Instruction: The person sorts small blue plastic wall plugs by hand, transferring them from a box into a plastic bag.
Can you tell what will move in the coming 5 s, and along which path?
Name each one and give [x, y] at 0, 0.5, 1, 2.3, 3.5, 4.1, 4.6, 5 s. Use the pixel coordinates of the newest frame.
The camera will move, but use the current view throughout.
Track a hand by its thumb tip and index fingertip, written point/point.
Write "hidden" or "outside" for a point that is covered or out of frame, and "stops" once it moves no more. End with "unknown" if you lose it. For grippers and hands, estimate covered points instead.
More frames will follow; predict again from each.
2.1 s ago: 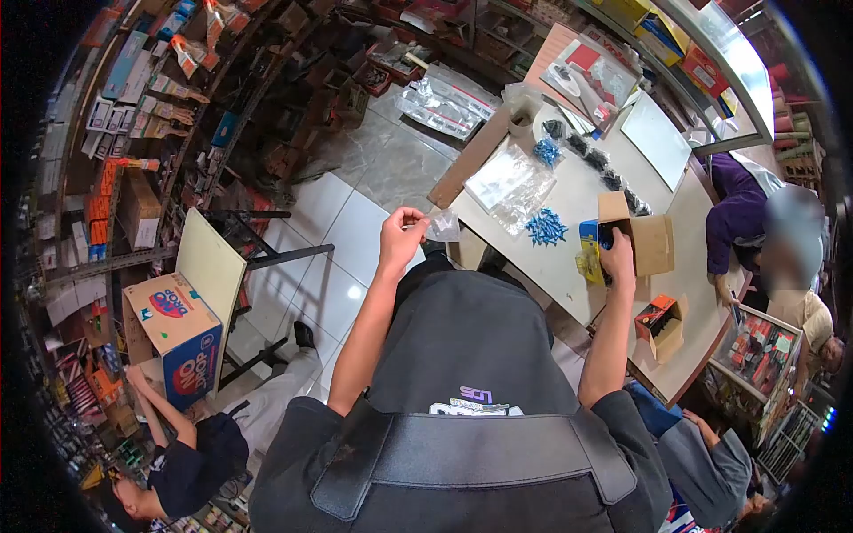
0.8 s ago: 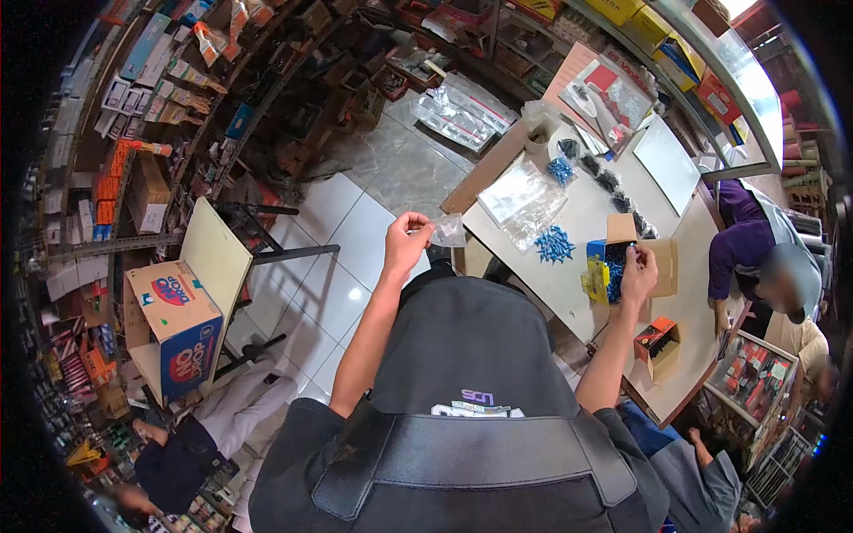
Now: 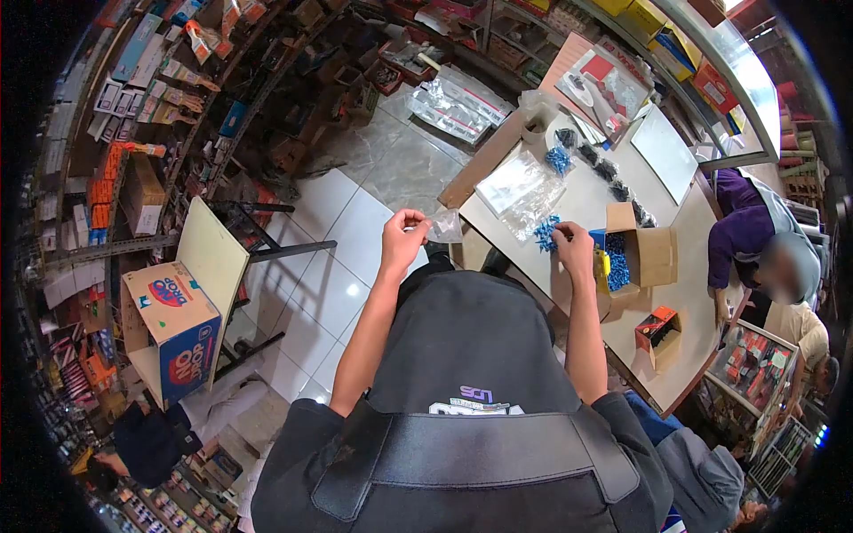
right hand: [557, 231]/[559, 226] [620, 233]/[623, 228] [606, 242]/[618, 237] [608, 227]/[610, 223] [609, 218]/[611, 216] [605, 244]/[618, 238] [605, 241]/[613, 239] [606, 244]/[612, 244]

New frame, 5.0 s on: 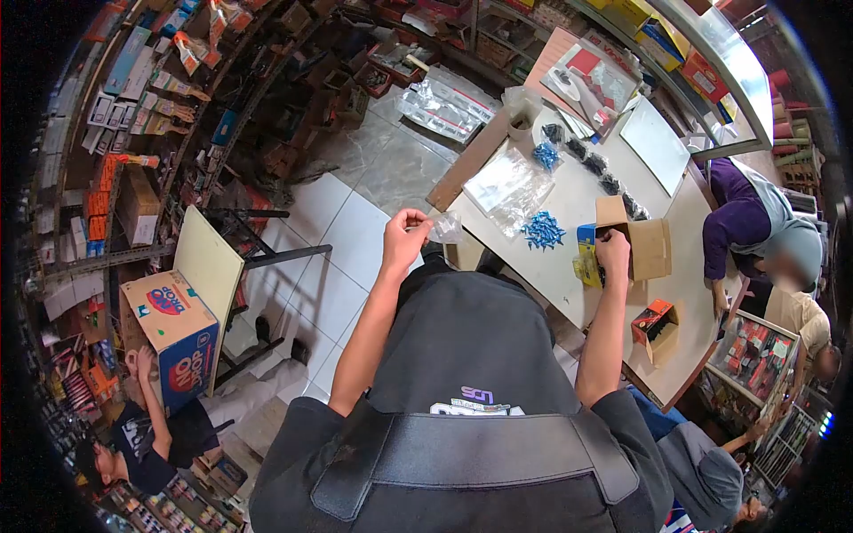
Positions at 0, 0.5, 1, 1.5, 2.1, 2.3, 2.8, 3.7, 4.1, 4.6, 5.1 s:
pinch of blue wall plugs: hidden [614, 223] [539, 229] hidden hidden hidden hidden hidden hidden hidden hidden
right hand: [597, 239]/[604, 238] [609, 220]/[610, 220] [540, 231]/[543, 225] [607, 230]/[609, 233] [594, 238]/[605, 230] [596, 239]/[604, 231] [595, 219]/[589, 216] [563, 218]/[563, 215] [607, 235]/[613, 231] [594, 240]/[606, 236] [609, 238]/[612, 236]

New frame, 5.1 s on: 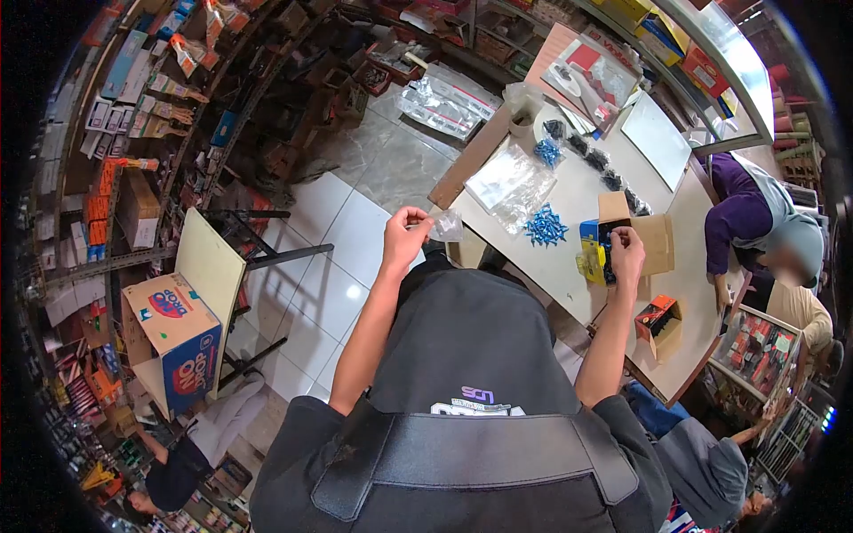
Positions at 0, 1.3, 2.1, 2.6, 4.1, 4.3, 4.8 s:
small clear plastic bag: [446, 227] [443, 231] [444, 229] [445, 228] [467, 230] [474, 231] [488, 234]
pinch of blue wall plugs: hidden hidden hidden hidden [589, 226] [559, 228] hidden
left hand: [431, 220]/[426, 217] [427, 226]/[423, 224] [429, 223]/[423, 221] [428, 222]/[424, 220] [452, 224]/[447, 220] [459, 226]/[455, 222] [474, 230]/[469, 226]
right hand: [612, 234]/[615, 232] [550, 221]/[550, 221] [554, 219]/[554, 215] [607, 232]/[612, 229] [593, 227]/[587, 222] [559, 229]/[557, 226] [556, 229]/[556, 217]

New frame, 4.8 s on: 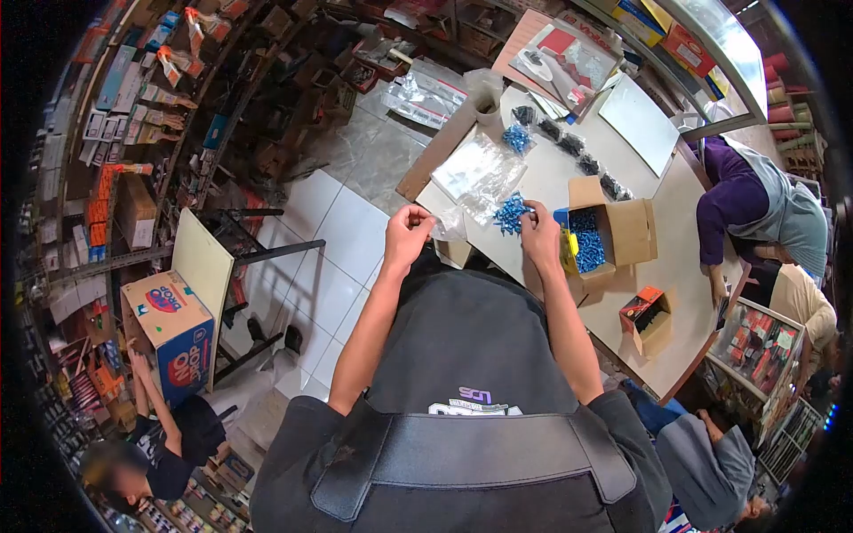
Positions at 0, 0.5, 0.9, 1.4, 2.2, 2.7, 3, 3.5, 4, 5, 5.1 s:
small clear plastic bag: [449, 224] [462, 230] [447, 229] [427, 219] [429, 220] [450, 226] [468, 226] [472, 229] [467, 229] stops
left hand: [434, 219]/[430, 216] [445, 225]/[441, 224] [431, 224]/[427, 223] [413, 213]/[410, 210] [415, 212]/[412, 210] [443, 217]/[438, 214] [459, 217]/[454, 212] [466, 218]/[461, 213] [459, 217]/[453, 213] stops
right hand: [524, 217]/[525, 205] [492, 224]/[490, 201] [490, 212]/[494, 195] [492, 211]/[498, 193] [514, 237]/[522, 231] [521, 237]/[529, 235] [489, 230]/[498, 226] [477, 232]/[485, 218] [508, 239]/[518, 226] [512, 240]/[519, 234] [512, 240]/[519, 235]

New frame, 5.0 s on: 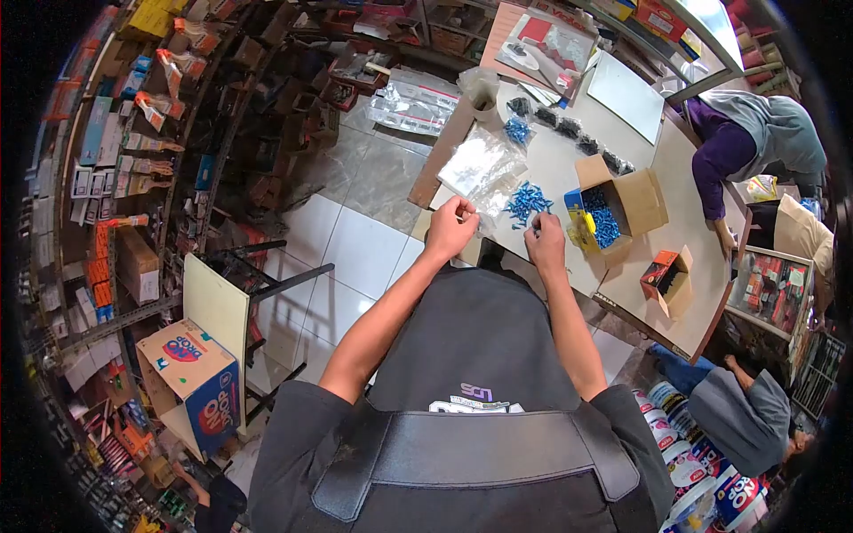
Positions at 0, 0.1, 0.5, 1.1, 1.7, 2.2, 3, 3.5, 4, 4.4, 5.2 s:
right hand: [530, 229]/[536, 223] [531, 229]/[537, 223] [538, 229]/[541, 220] [498, 227]/[495, 215] [533, 231]/[533, 219] [517, 228]/[521, 222] [496, 228]/[499, 213] [537, 223]/[539, 209] [530, 224]/[533, 219] [520, 219]/[522, 213] [539, 211]/[543, 193]

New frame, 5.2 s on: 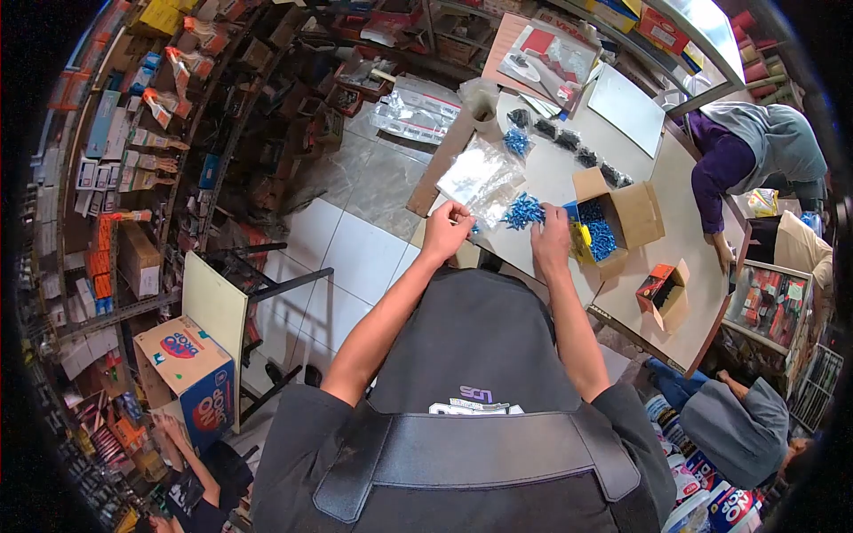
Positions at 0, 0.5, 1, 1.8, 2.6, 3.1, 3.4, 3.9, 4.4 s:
right hand: [535, 223]/[540, 205] [538, 227]/[543, 212] [540, 226]/[542, 216] [548, 226]/[550, 217] [507, 232]/[507, 225] [507, 222]/[507, 207] [539, 225]/[545, 210] [541, 222]/[544, 215] [490, 235]/[489, 215]

